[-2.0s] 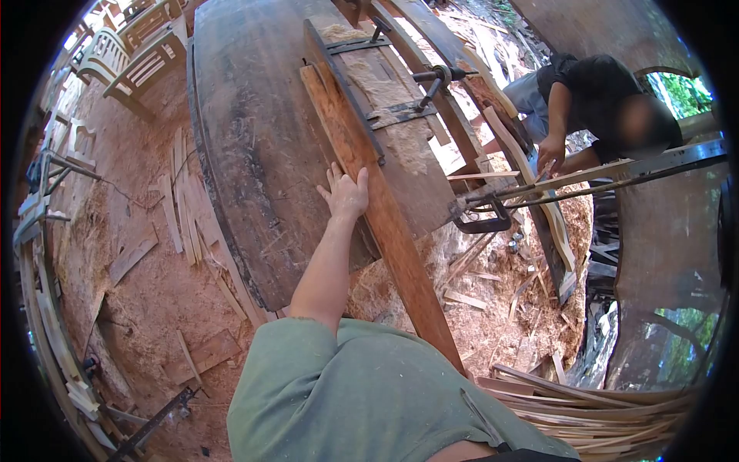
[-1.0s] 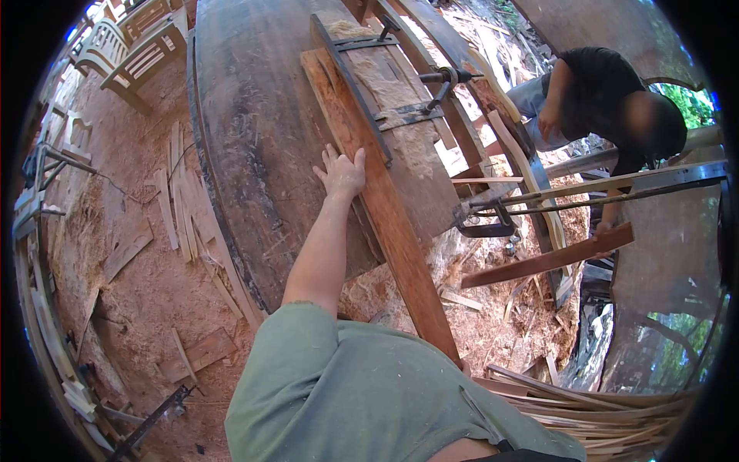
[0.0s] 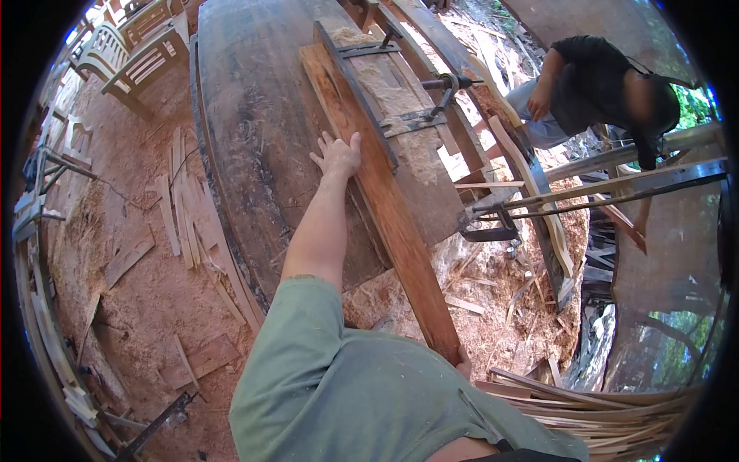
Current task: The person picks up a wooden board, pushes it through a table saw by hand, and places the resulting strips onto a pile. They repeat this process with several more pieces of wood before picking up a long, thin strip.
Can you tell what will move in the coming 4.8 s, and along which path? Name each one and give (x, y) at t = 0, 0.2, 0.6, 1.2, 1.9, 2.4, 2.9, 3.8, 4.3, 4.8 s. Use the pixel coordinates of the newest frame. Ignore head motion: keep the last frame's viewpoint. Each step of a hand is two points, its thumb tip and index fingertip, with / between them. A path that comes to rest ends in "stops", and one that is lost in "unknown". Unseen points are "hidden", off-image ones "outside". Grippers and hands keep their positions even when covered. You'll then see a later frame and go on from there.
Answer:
long reddish-brown wooden board: (380, 188) (380, 190) (385, 198) (384, 195) (380, 181) (376, 175) (372, 166) (364, 149) stops
left hand: (355, 135)/(337, 144) (355, 134)/(335, 141) (379, 200)/(367, 198) (375, 193)/(363, 190) unknown
right hand: (465, 343)/(450, 340) (463, 343)/(449, 340) (461, 344)/(450, 342) (461, 340)/(447, 339) (457, 332)/(444, 330) (455, 325)/(442, 322) (453, 317)/(440, 315) (449, 304)/(436, 300) (435, 293)/(429, 288) (431, 283)/(418, 281)

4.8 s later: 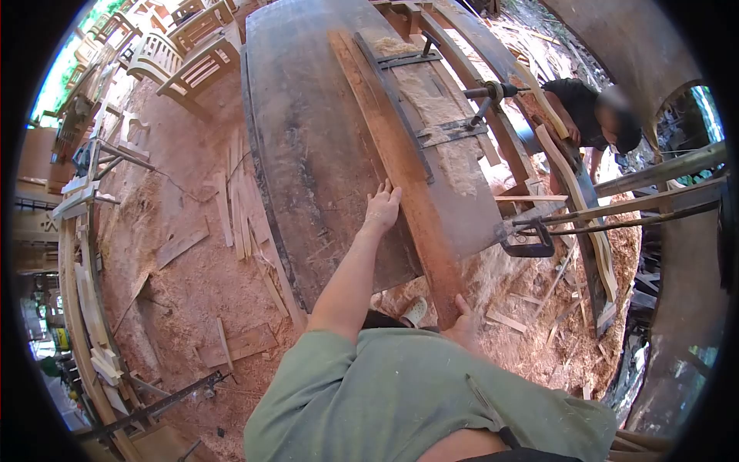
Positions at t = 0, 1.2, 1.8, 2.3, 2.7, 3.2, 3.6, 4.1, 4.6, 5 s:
long reddish-brown wooden board: (398, 159) (392, 144) (388, 131) (386, 124) (385, 122) (392, 134) (388, 131) (384, 124) (380, 120) (376, 111)
left hand: (397, 187)/(388, 179) (389, 166)/(379, 163) (383, 150)/(373, 147) (378, 138)/(368, 136) (384, 156)/(375, 154) (390, 175)/(384, 173) (391, 174)/(383, 170) (387, 165)/(378, 161) (383, 154)/(377, 154) (380, 146)/(374, 147)
right hand: (459, 295)/(447, 291) (452, 273)/(444, 270) (449, 256)/(438, 256) (441, 239)/(431, 245) (437, 235)/(426, 236) (438, 263)/(430, 277) (434, 263)/(426, 278) (430, 250)/(424, 266) (426, 240)/(421, 255) (423, 231)/(418, 247)

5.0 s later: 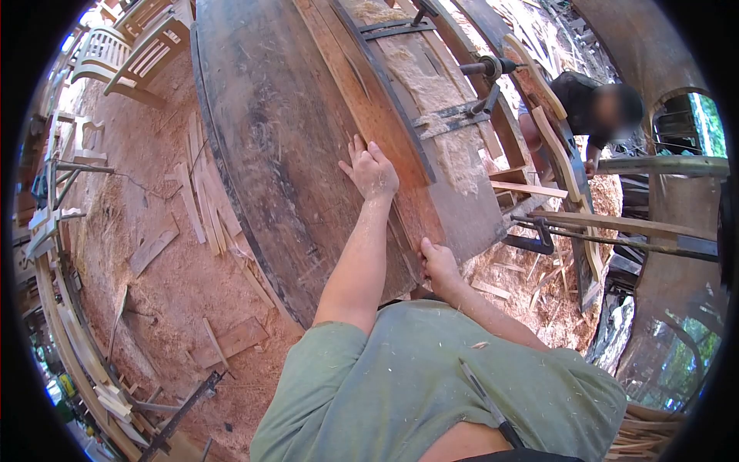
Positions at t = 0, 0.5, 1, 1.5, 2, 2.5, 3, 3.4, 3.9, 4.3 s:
long reddish-brown wooden board: (364, 98) (361, 90) (358, 84) (356, 79) (355, 78) (356, 74) (352, 70) (349, 72) (345, 70) (343, 65)
left hand: (371, 144)/(361, 141) (363, 129)/(355, 128) (354, 125)/(343, 123) (394, 199)/(379, 176) (388, 183)/(375, 162) (380, 174)/(374, 164) (384, 175)/(369, 156) (390, 182)/(375, 163) (386, 175)/(367, 154) (382, 164)/(365, 144)
right hand: (423, 239)/(418, 256) (416, 224)/(413, 240) (409, 207)/(405, 223) (404, 185)/(397, 199) (396, 172)/(390, 182) (414, 207)/(414, 209) (420, 172)/(413, 161) (421, 172)/(411, 157) (418, 160)/(407, 147) (413, 149)/(402, 137)

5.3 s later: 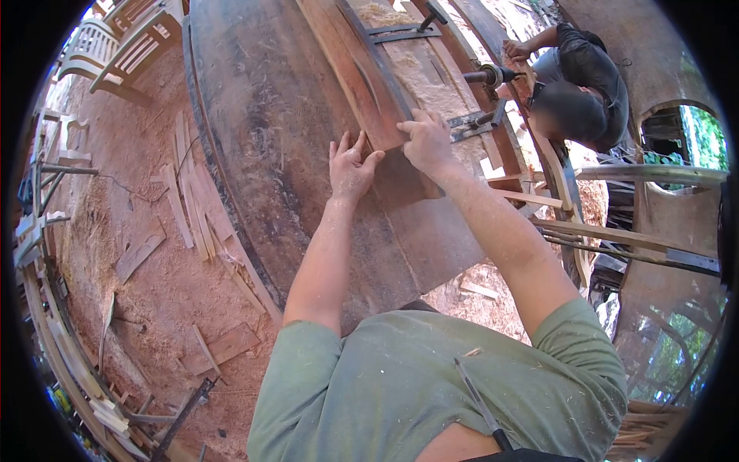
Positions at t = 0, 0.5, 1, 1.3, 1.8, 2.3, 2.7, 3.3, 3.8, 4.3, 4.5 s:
long reddish-brown wooden board: (344, 60) (340, 54) (335, 48) (331, 43) (327, 32) (323, 33) (301, 21) (259, 16) (261, 13) (259, 88) (261, 99)
narrow sawn wooden strip: hidden hidden hidden hidden (342, 18) outside outside outside outside (310, 172) (312, 194)
left hand: (381, 154)/(362, 132) (377, 142)/(356, 122) (371, 130)/(345, 116) (366, 125)/(343, 115) (363, 122)/(334, 118) (360, 119)/(337, 124) (323, 102)/(307, 114) (271, 87)/(264, 99) (272, 90)/(267, 100) (290, 230)/(278, 233) (356, 315)/(336, 311)
right hand: (412, 138)/(401, 127) (406, 126)/(396, 116) (401, 113)/(391, 104) (400, 109)/(388, 100) (375, 61)/(364, 55) (345, 18)/(338, 12) (339, 6)/(337, 4) (311, 0)/outside (252, 51)/(278, 24) (372, 326)/(384, 309) (393, 319)/(399, 308)

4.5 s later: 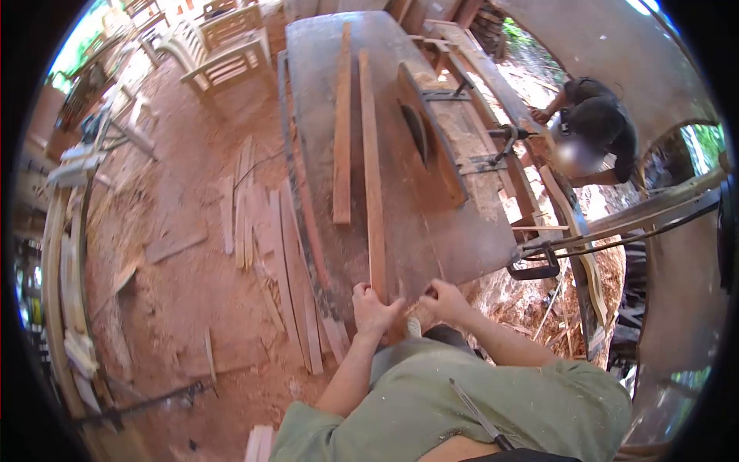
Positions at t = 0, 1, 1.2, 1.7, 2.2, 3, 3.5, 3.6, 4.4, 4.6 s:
long reddish-brown wooden board: (343, 121) (343, 121) (343, 121) (343, 121) (343, 121) (343, 110) (358, 154) (371, 222) (455, 337) (464, 362)
narrow sawn wooden strip: (373, 179) (370, 327) (368, 341) (351, 404) (302, 370) (272, 290) (284, 318) (284, 318) hidden hidden
left hand: (387, 293)/(370, 289) (392, 445)/(378, 440) (385, 458)/(372, 454) outside (353, 452)/(342, 460) (296, 366)/(290, 369) (331, 434)/(330, 436) (329, 436)/(327, 436) (379, 351)/(381, 356) (442, 323)/(441, 322)
right hand: (421, 298)/(427, 293) (378, 365)/(378, 361) (368, 364)/(368, 367) (351, 438)/(351, 430) (293, 342)/(297, 341) (326, 205)/(354, 195) (371, 281)/(391, 263) (394, 354)/(409, 339) (509, 405)/(501, 406) (526, 412)/(517, 419)

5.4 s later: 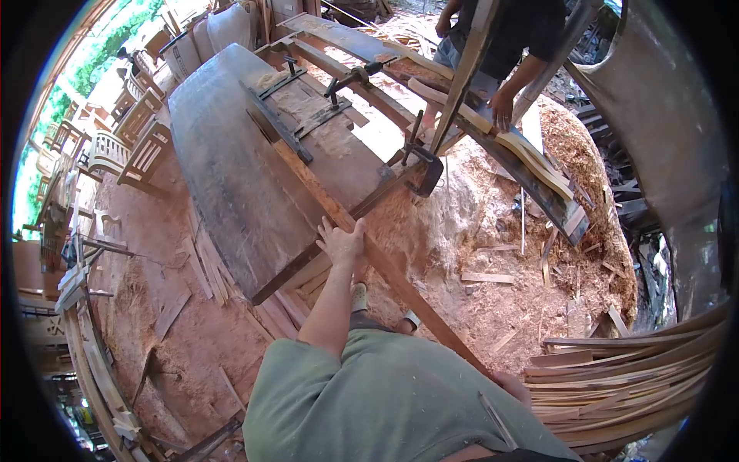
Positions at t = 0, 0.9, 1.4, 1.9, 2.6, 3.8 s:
long reddish-brown wooden board: (372, 252) (345, 230) (331, 213) (329, 207) (325, 204) (311, 185)
left hand: (361, 221)/(335, 230) (346, 207)/(322, 205) (333, 192)/(315, 193) (316, 172)/(299, 176) (353, 217)/(328, 212) (327, 188)/(312, 186)
right hand: (497, 374)/(490, 378) (476, 363)/(462, 368) (460, 347)/(447, 353) (448, 329)/(437, 336) (440, 321)/(429, 327) (416, 289)/(409, 300)

